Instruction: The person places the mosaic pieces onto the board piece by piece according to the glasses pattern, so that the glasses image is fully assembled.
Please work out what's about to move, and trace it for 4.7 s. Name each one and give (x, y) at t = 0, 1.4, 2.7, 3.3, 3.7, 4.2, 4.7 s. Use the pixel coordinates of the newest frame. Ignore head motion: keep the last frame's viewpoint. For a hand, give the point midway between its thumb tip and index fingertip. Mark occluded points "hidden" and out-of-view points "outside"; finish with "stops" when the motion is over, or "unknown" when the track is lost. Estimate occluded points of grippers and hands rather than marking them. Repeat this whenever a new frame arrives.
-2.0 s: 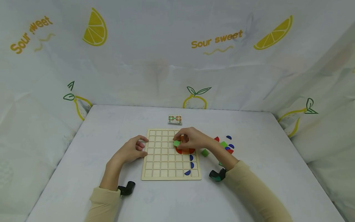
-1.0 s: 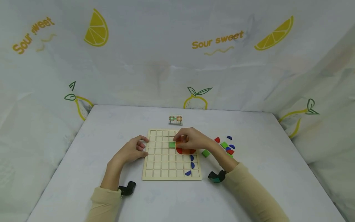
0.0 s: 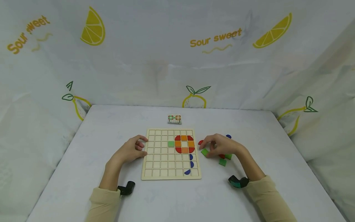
green square tile: (205, 152) (186, 143) (165, 143) stops
right hand: (208, 153) (190, 145) (167, 145) (174, 143) (188, 141) (206, 138) (218, 139)

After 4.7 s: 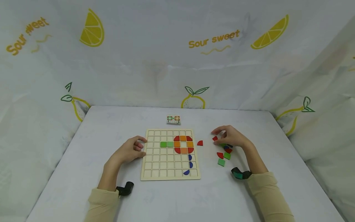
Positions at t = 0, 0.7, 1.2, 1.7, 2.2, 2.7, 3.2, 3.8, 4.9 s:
red quarter-circle tile: (215, 139) (215, 138) (210, 135) (194, 135) (178, 134) (168, 136) (164, 137) stops
right hand: (217, 139) (219, 141) (214, 137) (198, 137) (181, 136) (171, 138) (168, 139) (168, 138) (196, 132)

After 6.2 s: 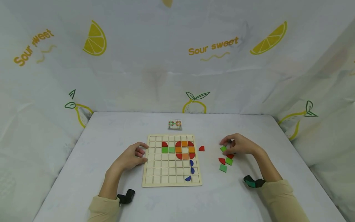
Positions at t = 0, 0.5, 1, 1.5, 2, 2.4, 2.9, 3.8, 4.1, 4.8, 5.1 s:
green square tile: (224, 149) (223, 147) (221, 146) (208, 141) (189, 138) (174, 139) (161, 142) (158, 144) stops
right hand: (227, 150) (228, 149) (227, 148) (213, 143) (193, 140) (178, 141) (165, 143) (162, 145) (161, 146) (172, 141) (182, 140)

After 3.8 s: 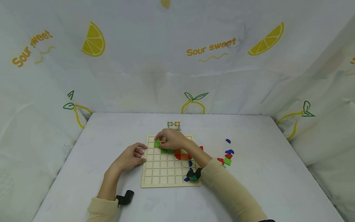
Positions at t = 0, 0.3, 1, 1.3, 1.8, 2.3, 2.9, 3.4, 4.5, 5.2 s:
red quarter-circle tile: (201, 148) (201, 148) (201, 148) (201, 148) (201, 148) (201, 149) (201, 149) (198, 145) (162, 141) (151, 144)
right hand: (161, 145) (160, 147) (171, 141) (181, 141) (197, 147) (203, 151) (205, 151) (202, 147) (165, 145) (154, 146)

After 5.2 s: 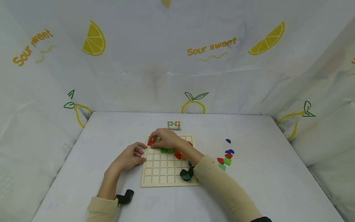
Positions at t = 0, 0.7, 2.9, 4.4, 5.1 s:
right hand: (154, 146) (154, 146) (206, 148) (233, 163) (231, 160)

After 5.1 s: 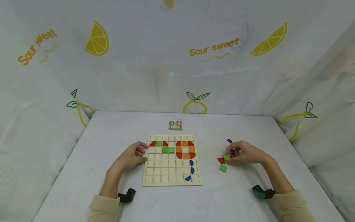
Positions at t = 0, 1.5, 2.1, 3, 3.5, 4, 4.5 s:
green square tile: (227, 157) (170, 151) (154, 150) stops
right hand: (232, 160) (173, 152) (158, 152) (156, 151) (166, 150) (183, 149) (204, 153)

